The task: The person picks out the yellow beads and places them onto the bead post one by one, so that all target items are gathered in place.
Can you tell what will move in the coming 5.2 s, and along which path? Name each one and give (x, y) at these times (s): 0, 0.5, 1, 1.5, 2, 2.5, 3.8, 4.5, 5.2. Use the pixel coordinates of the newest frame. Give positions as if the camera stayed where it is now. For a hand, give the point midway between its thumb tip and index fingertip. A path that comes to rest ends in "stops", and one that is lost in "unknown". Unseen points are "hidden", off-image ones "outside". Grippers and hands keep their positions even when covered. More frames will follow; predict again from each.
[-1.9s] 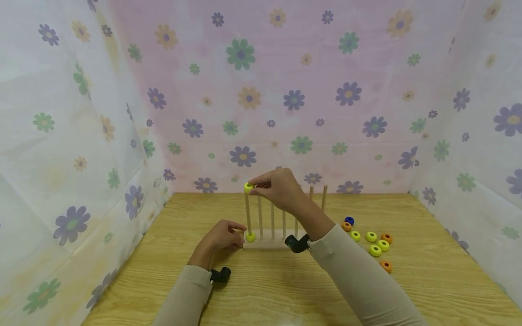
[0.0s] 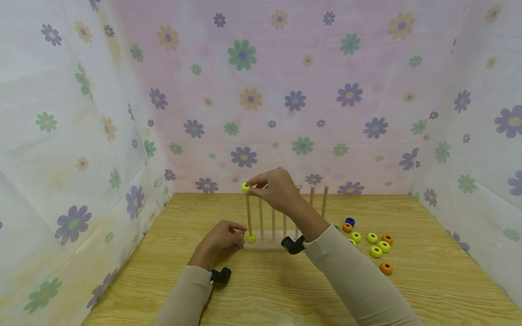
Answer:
yellow bead: (245, 187) (245, 188) (246, 188) (246, 190) (245, 190) (250, 233) stops
right hand: (250, 190) (250, 191) (250, 191) (251, 192) (251, 192) (251, 191) (267, 187) (280, 194) (295, 200)

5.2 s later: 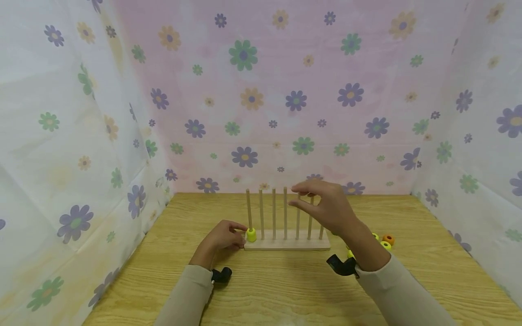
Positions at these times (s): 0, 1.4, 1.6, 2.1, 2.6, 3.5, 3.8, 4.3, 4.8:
right hand: (296, 199) (334, 207) (341, 204) (359, 203) (365, 211) (373, 220) (374, 225) (375, 232) (374, 234)

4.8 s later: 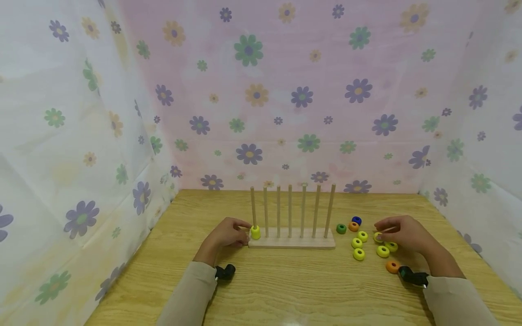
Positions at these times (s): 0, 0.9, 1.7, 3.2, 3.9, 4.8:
yellow bead: (378, 237) (379, 236) (381, 226) (367, 211) (356, 197) (348, 186)
right hand: (381, 234) (381, 233) (380, 225) (370, 213) (358, 200) (350, 187)

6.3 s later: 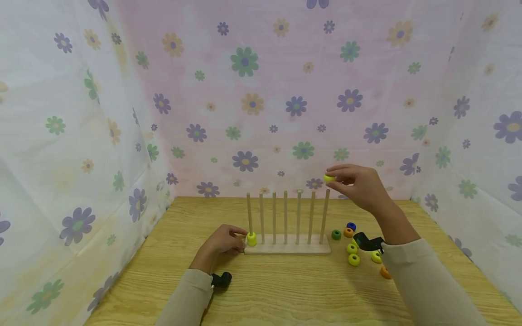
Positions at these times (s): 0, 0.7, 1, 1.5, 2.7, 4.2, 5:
yellow bead: (329, 177) (314, 179) (306, 180) (290, 181) (260, 184) (247, 193) (248, 193)
right hand: (333, 180) (318, 181) (309, 183) (292, 185) (262, 188) (248, 195) (250, 196)

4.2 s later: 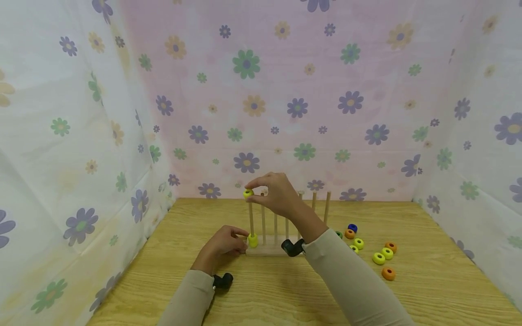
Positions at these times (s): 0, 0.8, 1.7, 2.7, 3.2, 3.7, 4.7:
yellow bead: (248, 194) (250, 194) (252, 233) stops
right hand: (250, 196) (251, 197) (254, 197) (285, 194) (297, 198) (317, 203) (348, 210)

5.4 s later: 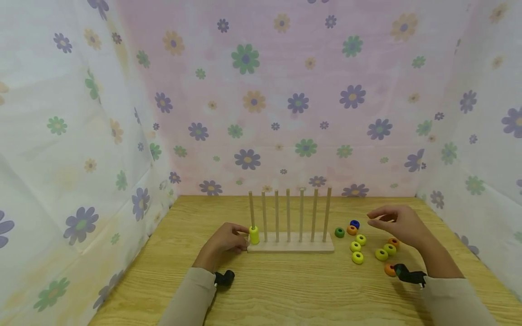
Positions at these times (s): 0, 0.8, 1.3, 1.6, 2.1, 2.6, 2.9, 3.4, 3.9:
yellow bead: (390, 249) (390, 249) (388, 249) (384, 247) (384, 246) (382, 246) (384, 240) stops
right hand: (374, 219) (399, 243) (398, 245) (394, 246) (391, 248) (387, 250) (386, 246) stops

